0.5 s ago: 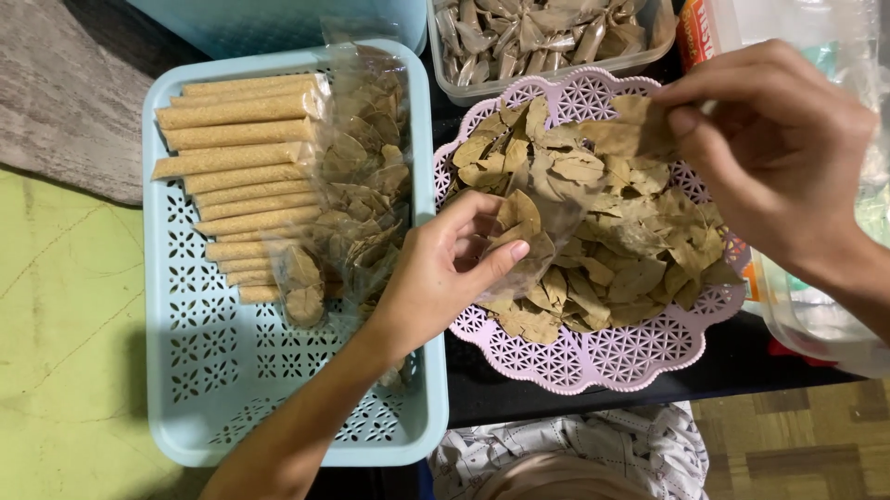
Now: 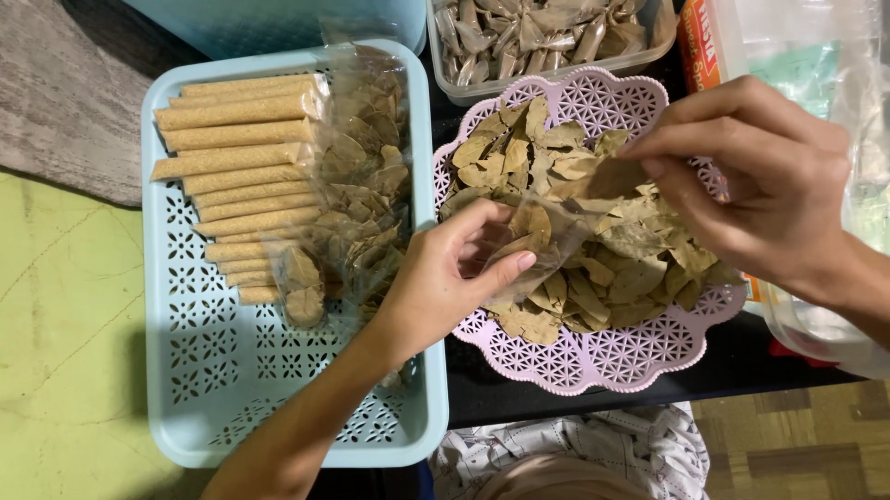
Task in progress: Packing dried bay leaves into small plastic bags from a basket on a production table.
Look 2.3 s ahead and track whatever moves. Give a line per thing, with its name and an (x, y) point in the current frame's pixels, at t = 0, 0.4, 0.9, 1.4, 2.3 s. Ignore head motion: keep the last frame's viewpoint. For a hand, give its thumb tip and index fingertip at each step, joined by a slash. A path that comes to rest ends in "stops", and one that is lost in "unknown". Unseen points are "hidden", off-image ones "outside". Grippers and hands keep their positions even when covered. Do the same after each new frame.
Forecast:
dried bay leaf: (613, 178) (612, 191) (602, 196) (585, 212) (557, 231)
right hand: (656, 151)/(638, 147) (652, 172)/(636, 166) (647, 180)/(624, 167) (613, 204)/(614, 178) (601, 227)/(565, 213)

